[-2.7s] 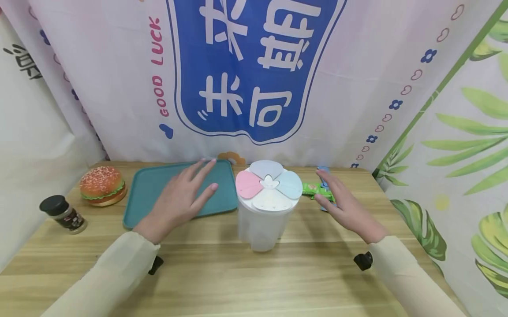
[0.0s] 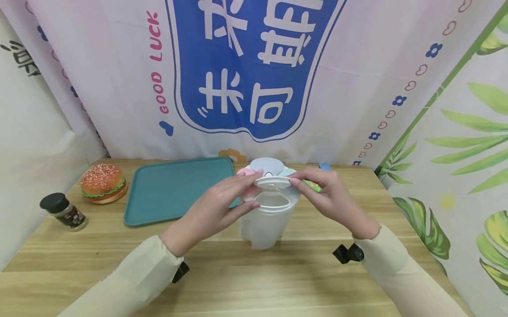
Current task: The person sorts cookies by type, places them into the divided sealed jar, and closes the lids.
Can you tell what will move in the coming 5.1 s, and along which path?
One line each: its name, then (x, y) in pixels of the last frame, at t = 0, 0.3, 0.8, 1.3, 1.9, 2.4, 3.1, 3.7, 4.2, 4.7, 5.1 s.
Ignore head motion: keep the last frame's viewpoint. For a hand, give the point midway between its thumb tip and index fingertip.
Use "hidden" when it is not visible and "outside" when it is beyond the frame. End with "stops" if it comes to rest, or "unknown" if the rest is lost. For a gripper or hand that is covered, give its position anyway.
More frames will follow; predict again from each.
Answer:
green cookie packet: (313, 186) (313, 186) (313, 186) (313, 186) (313, 186) (313, 186) (305, 187) (305, 186) (307, 183) (309, 179) (310, 171)
left hand: (254, 191) (252, 189) (252, 186) (255, 184) stops
right hand: (283, 183) (281, 179) (280, 171) (281, 167) (283, 165) (304, 168) (300, 180) (297, 181) (298, 181) (303, 176) (307, 166)

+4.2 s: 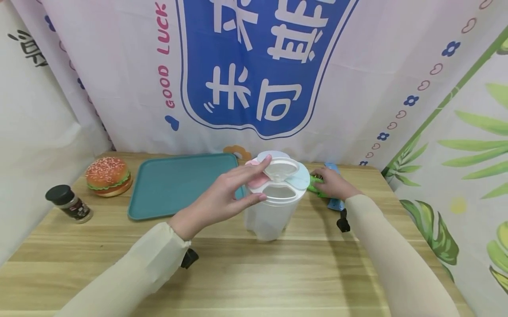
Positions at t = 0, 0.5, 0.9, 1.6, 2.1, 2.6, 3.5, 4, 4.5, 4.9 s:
green cookie packet: (314, 183) (316, 179) (319, 171) (323, 147) (297, 161) (281, 184) (275, 205) (270, 226) stops
right hand: (304, 180) (309, 176) (314, 165) (324, 140) (303, 156) (285, 183) (276, 200) (278, 197) (318, 168) (321, 183)

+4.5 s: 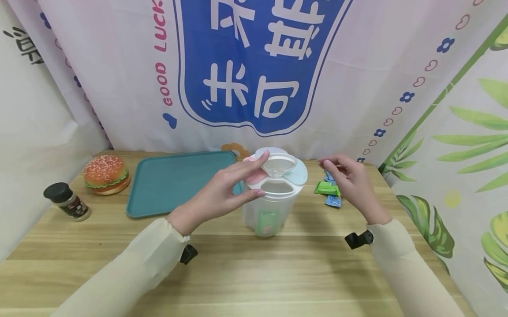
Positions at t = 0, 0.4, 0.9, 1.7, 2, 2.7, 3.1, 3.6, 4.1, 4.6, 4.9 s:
green cookie packet: (327, 188) (326, 187) (323, 188) hidden hidden (326, 176) (329, 164) (326, 149) (294, 165) (276, 182) (273, 188)
right hand: (315, 164) (319, 180) (314, 189) (317, 180) (319, 172) (322, 169) (326, 160) (327, 144) (296, 161) (275, 184) (273, 190)

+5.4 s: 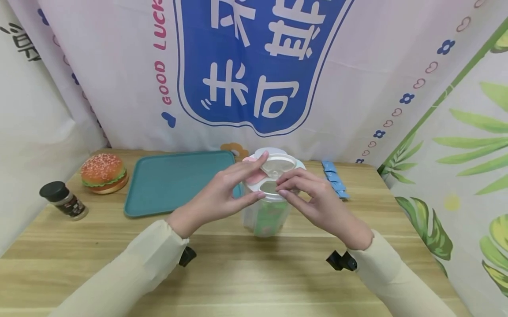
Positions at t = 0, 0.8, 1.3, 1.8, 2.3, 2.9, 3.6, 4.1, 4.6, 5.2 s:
left hand: (258, 176) (259, 176) (260, 176) (264, 168) (264, 170) (264, 182) (263, 187) (263, 189) (265, 187) (236, 197)
right hand: (273, 195) (297, 159) (284, 161) (282, 162) (283, 171) (285, 187) (284, 192) (283, 195) (283, 190) (295, 159)

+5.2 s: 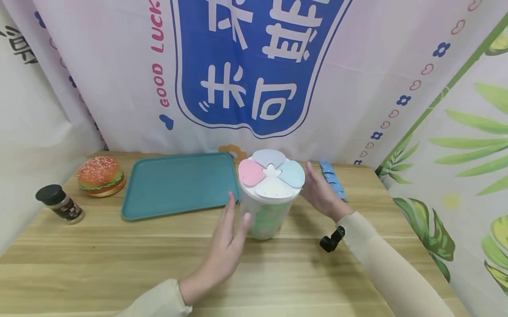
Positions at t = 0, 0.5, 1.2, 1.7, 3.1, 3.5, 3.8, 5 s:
left hand: (234, 200) (242, 209) (241, 200) (242, 182) (236, 174) (245, 166) (266, 187) (264, 193)
right hand: (293, 161) (283, 170) (290, 171) (297, 191) (293, 202) (304, 178) (285, 191) (287, 196)

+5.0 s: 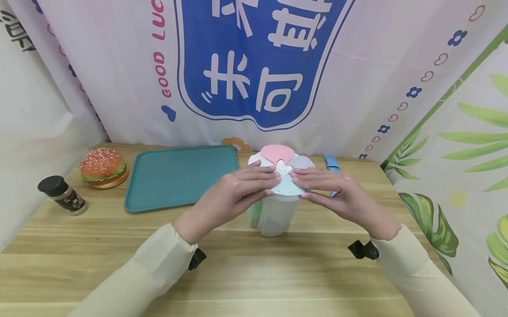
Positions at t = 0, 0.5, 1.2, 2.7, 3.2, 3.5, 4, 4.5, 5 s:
right hand: (292, 191) (293, 184) (292, 168) (316, 154) (327, 187) (330, 192) (331, 194) stops

